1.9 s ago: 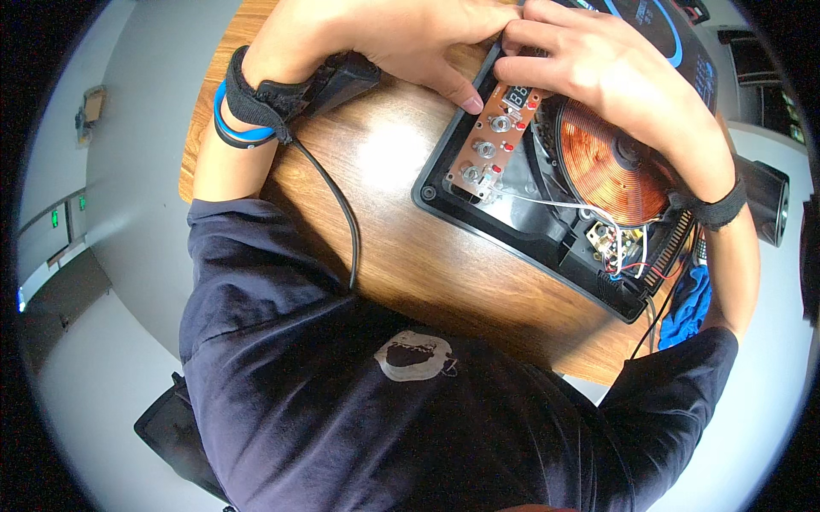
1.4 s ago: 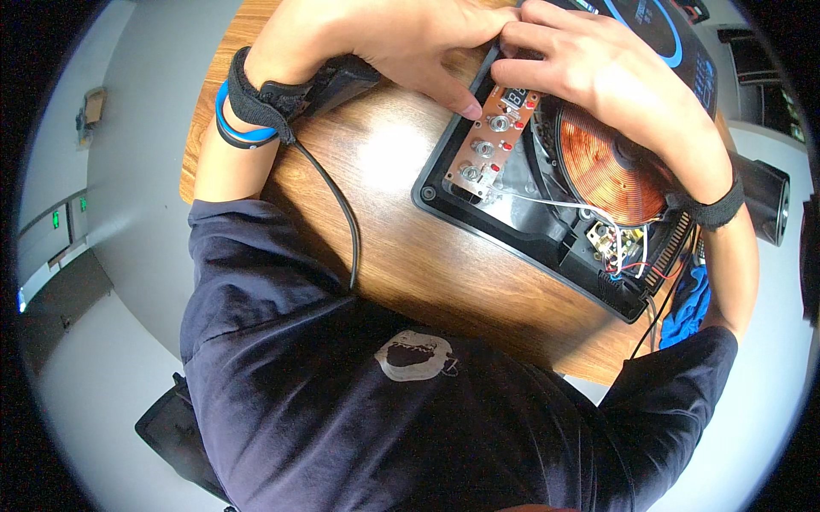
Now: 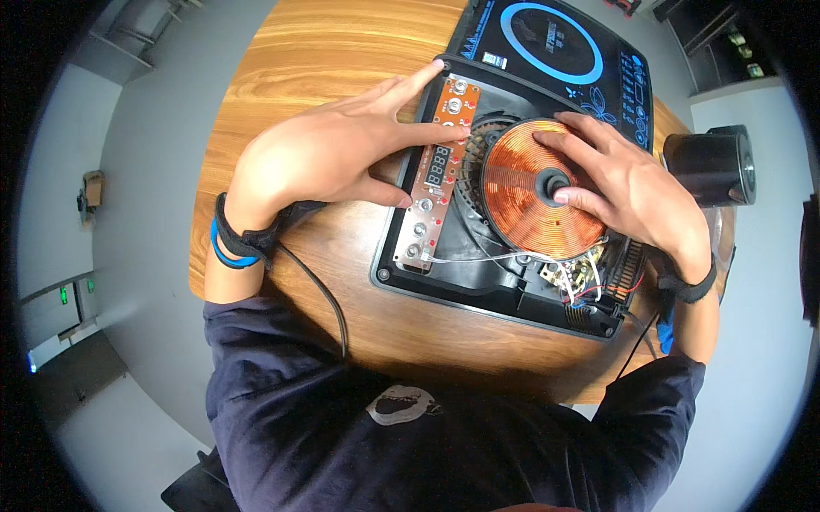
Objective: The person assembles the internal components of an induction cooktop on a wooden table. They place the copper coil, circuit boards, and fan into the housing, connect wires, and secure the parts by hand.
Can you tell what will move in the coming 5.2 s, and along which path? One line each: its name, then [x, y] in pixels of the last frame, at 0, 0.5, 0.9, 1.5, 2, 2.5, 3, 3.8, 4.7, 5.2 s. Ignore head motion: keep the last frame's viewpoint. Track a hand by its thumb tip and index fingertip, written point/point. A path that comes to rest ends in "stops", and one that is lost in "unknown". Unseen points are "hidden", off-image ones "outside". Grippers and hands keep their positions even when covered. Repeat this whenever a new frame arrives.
orange display circuit board: [438, 169] [437, 170] [428, 171] [407, 166] [416, 167] [423, 168] [421, 168] [424, 170] stops
left hand: [391, 193]/[469, 129] [390, 203]/[461, 129] [381, 202]/[447, 127] [384, 154]/[417, 123] [405, 146]/[423, 127] [417, 149]/[430, 135] [412, 151]/[425, 131] [416, 152]/[430, 133] [417, 152]/[432, 133] [422, 154]/[437, 131]
right hand: [564, 194]/[545, 132] [575, 203]/[563, 141] [637, 230]/[642, 193] [707, 236]/[704, 228] [696, 236]/[696, 217] [691, 237]/[694, 230] [689, 239]/[691, 233] [694, 244]/[695, 234] [693, 237]/[693, 228] [696, 237]/[696, 230]

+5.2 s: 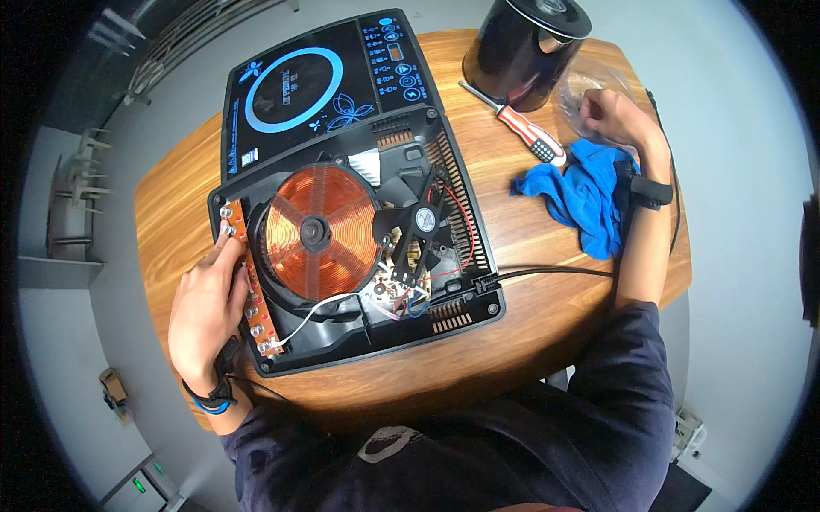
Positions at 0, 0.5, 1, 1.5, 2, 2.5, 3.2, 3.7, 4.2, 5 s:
blue cloth: [583, 192] [583, 192] [583, 192] [576, 204] [601, 238] stops
small dark screw: hidden [606, 112] [540, 146] hidden hidden hidden hidden hidden hidden [590, 131]
right hand: [591, 120]/[587, 114] [606, 113]/[611, 106] [550, 154]/[549, 134] [546, 162]/[553, 152] [592, 197]/[600, 187] [583, 133]/[588, 136] [604, 148]/[602, 132] [609, 141]/[600, 128] [602, 147]/[607, 141] [595, 136]/[600, 126]

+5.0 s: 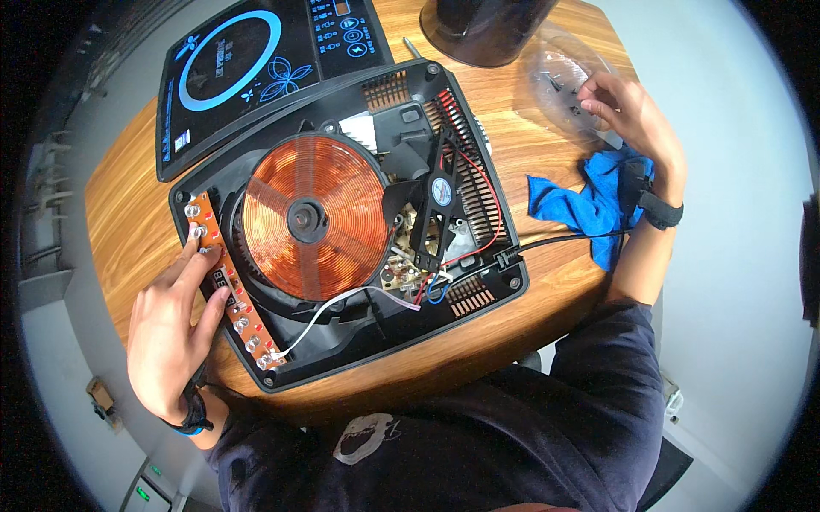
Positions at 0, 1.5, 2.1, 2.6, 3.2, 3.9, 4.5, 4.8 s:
orange display circuit board: [228, 284] [248, 270] [255, 260] [255, 259] [234, 260] [244, 261] [242, 268] [218, 247]
small dark screw: [578, 100] [381, 192] [417, 178] [468, 141] [484, 130] [481, 129] [465, 150] [440, 191]
left hand: [214, 294]/[207, 257] [223, 282]/[218, 252] [213, 237]/[208, 216] [212, 239]/[207, 217] [274, 363]/[278, 326] [267, 363]/[278, 333] [270, 379]/[283, 331] [322, 342]/[321, 286]
right hand: [583, 106]/[588, 96] [400, 193]/[391, 175] [433, 181]/[432, 162] [477, 146]/[483, 127] [491, 131]/[500, 118] [489, 128]/[500, 115] [481, 149]/[475, 133] [438, 214]/[423, 195]

